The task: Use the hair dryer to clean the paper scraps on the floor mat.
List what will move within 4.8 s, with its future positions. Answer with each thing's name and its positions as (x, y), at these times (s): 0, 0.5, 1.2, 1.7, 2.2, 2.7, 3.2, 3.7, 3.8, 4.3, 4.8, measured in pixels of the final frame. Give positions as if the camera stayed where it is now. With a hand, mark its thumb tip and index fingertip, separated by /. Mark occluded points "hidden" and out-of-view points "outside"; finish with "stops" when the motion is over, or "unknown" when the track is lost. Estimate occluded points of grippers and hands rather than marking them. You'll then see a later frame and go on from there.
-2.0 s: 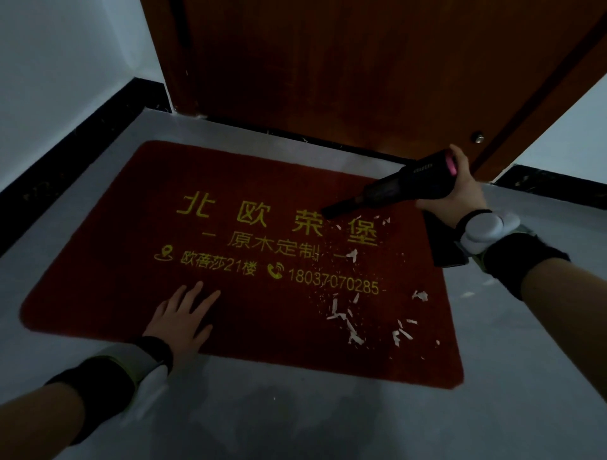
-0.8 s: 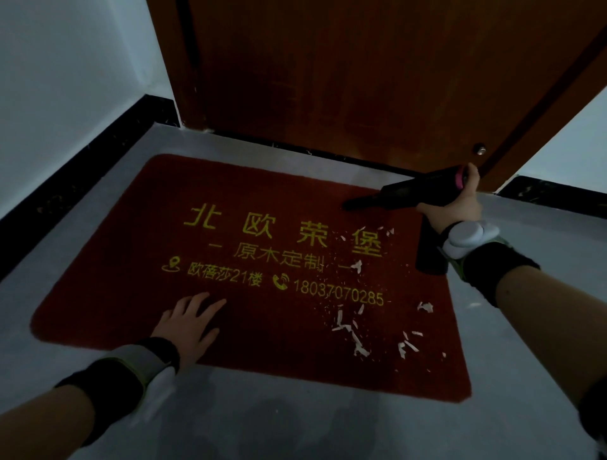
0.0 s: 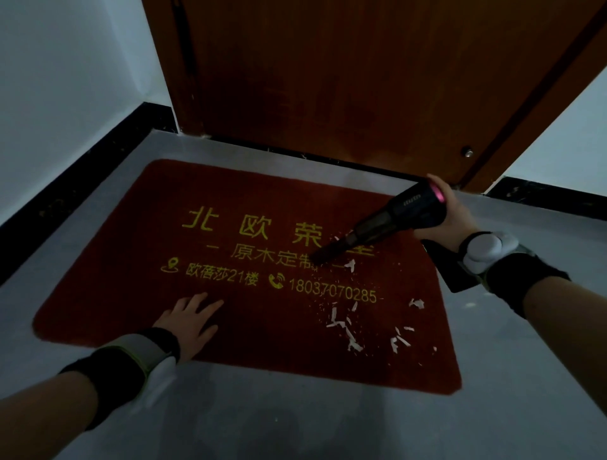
black handheld dryer-style vacuum with pink ring: (410, 212) (425, 201) (389, 215) (397, 213) (462, 215) (494, 238) (483, 222) (495, 252) (494, 248) (485, 212) (477, 233)
left hand: (219, 323)/(224, 296) (217, 325)/(224, 297) (217, 320)/(224, 296) (216, 324)/(224, 297) (219, 330)/(224, 297) (248, 321)/(252, 287) (246, 326)/(252, 292) (250, 318)/(259, 287) (253, 321)/(261, 289) (254, 325)/(261, 294) (260, 318)/(268, 289)
right hand: (414, 235)/(425, 177) (419, 216)/(464, 172) (387, 235)/(417, 183) (392, 233)/(424, 181) (452, 231)/(512, 192) (486, 256)/(534, 220) (471, 237)/(533, 202) (494, 273)/(528, 238) (492, 269)/(528, 234) (481, 226)/(542, 198) (467, 248)/(518, 219)

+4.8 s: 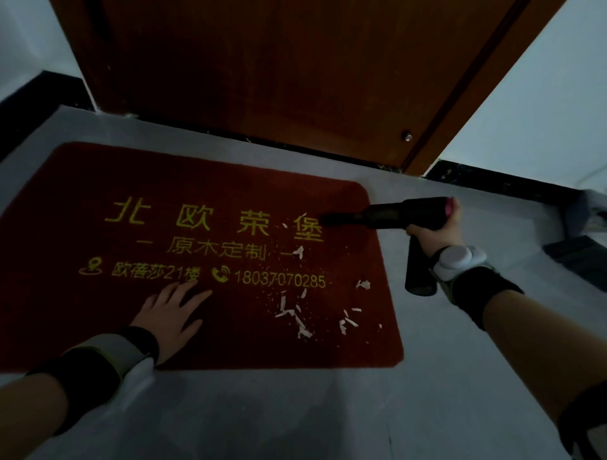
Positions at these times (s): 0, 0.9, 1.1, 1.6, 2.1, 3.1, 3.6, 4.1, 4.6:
black handheld dryer-style vacuum with pink ring: (415, 214) (359, 179) (387, 190) (406, 205) (380, 203) (383, 192) (383, 191) (371, 202) (388, 198)
left hand: (204, 316)/(211, 284) (171, 322)/(179, 295) (187, 310)/(192, 284) (190, 318)/(197, 286) (188, 320)/(196, 288) (186, 324)/(195, 291) stops
right hand: (406, 229)/(450, 200) (354, 190)/(398, 154) (385, 203)/(426, 165) (399, 218)/(437, 188) (376, 216)/(411, 182) (382, 208)/(419, 159) (384, 209)/(419, 157) (375, 223)/(393, 166) (386, 216)/(422, 168)

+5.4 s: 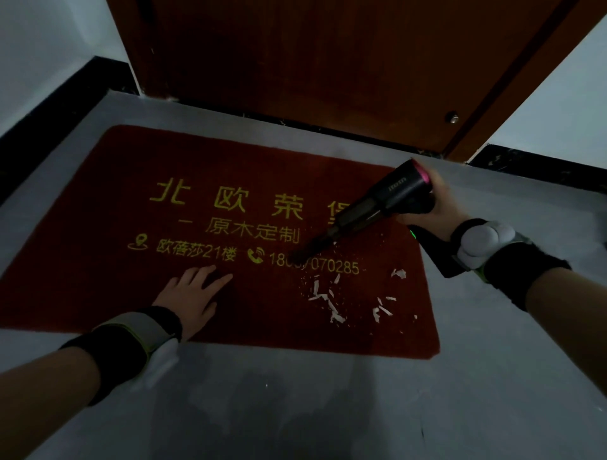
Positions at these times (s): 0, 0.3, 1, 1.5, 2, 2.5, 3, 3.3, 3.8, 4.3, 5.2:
black handheld dryer-style vacuum with pink ring: (396, 193) (422, 183) (390, 192) (404, 171) (368, 185) (389, 170) (369, 200) (385, 170) (361, 211) (398, 165) (368, 207)
right hand: (398, 216)/(411, 161) (419, 201)/(456, 147) (393, 216)/(404, 163) (406, 196)/(426, 135) (380, 207)/(376, 146) (394, 200)/(402, 136) (385, 220)/(371, 166) (394, 196)/(396, 137) (383, 232)/(359, 182) (405, 189)/(416, 129) (388, 229)/(368, 180)

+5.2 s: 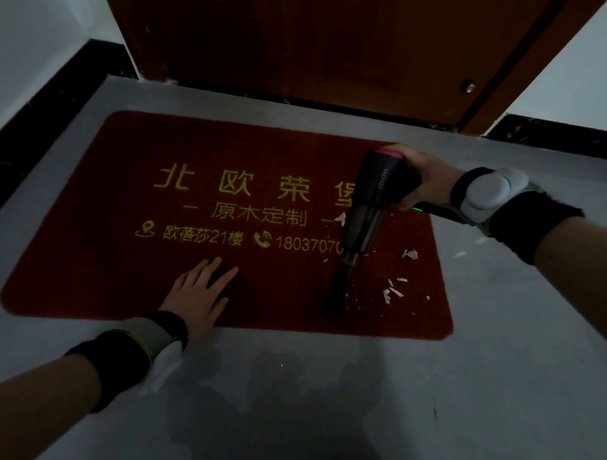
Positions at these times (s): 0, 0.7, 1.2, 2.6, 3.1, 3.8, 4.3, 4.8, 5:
black handheld dryer-style vacuum with pink ring: (377, 186) (393, 170) (384, 190) (390, 131) (371, 114) (322, 84) (305, 116) (359, 103) (432, 115)
left hand: (229, 293)/(236, 260) (228, 293)/(235, 258) (228, 294)/(234, 259) (218, 263)/(227, 243) (189, 248)/(187, 220) (197, 186)/(202, 186) (245, 188)/(244, 196) (284, 279)/(263, 230) (283, 282)/(262, 232)
right hand: (398, 209)/(377, 156) (409, 194)/(397, 136) (401, 213)/(383, 162) (390, 147)/(423, 97) (368, 134)/(406, 90) (324, 122)/(352, 33) (310, 164)/(329, 67) (377, 142)/(372, 52) (442, 154)/(450, 72)

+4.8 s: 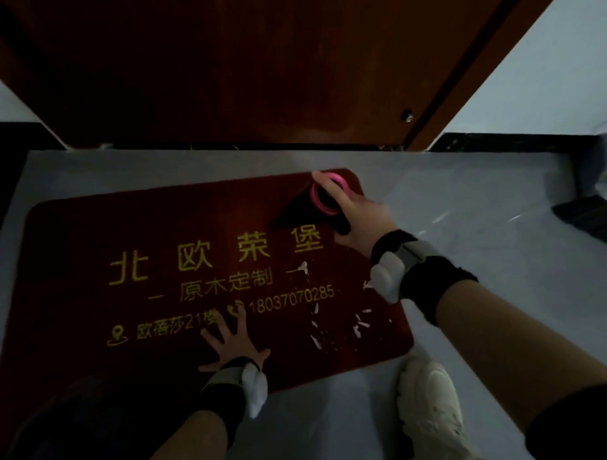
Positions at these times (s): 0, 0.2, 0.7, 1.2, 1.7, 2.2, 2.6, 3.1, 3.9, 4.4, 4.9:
black handheld dryer-style vacuum with pink ring: (314, 205) (380, 197) (409, 250) (455, 235) (427, 173) (448, 197) (472, 233) (493, 277) (435, 230) (451, 256) (480, 287)
right hand: (336, 229)/(319, 168) (394, 229)/(391, 163) (412, 284)/(435, 223) (444, 263)/(499, 210) (420, 199)/(468, 153) (443, 227)/(488, 163) (470, 266)/(514, 201) (500, 316)/(525, 235) (431, 257)/(474, 198) (460, 287)/(474, 212) (499, 319)/(486, 244)

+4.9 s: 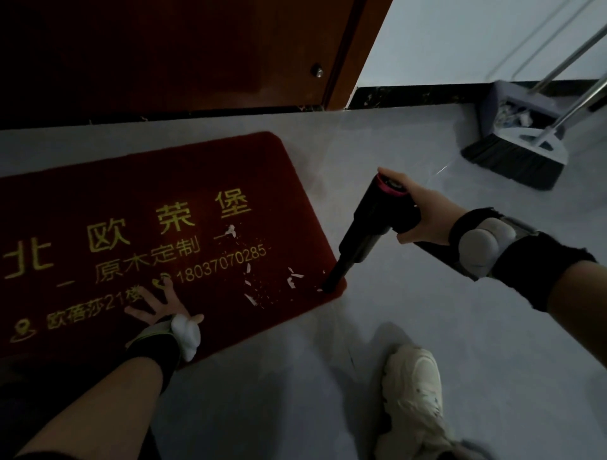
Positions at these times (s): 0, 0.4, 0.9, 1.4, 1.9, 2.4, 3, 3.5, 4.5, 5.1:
black handheld dryer-style vacuum with pink ring: (379, 211) (395, 203) (409, 245) (412, 256) (440, 240) (431, 224) (405, 211) (381, 240) (379, 219) (367, 206)
right hand: (398, 236)/(379, 169) (405, 232)/(408, 158) (420, 272)/(424, 206) (416, 281)/(431, 221) (439, 267)/(464, 210) (433, 252)/(451, 190) (402, 237)/(432, 180) (390, 264)/(393, 203) (380, 244)/(397, 192) (369, 234)/(383, 177)

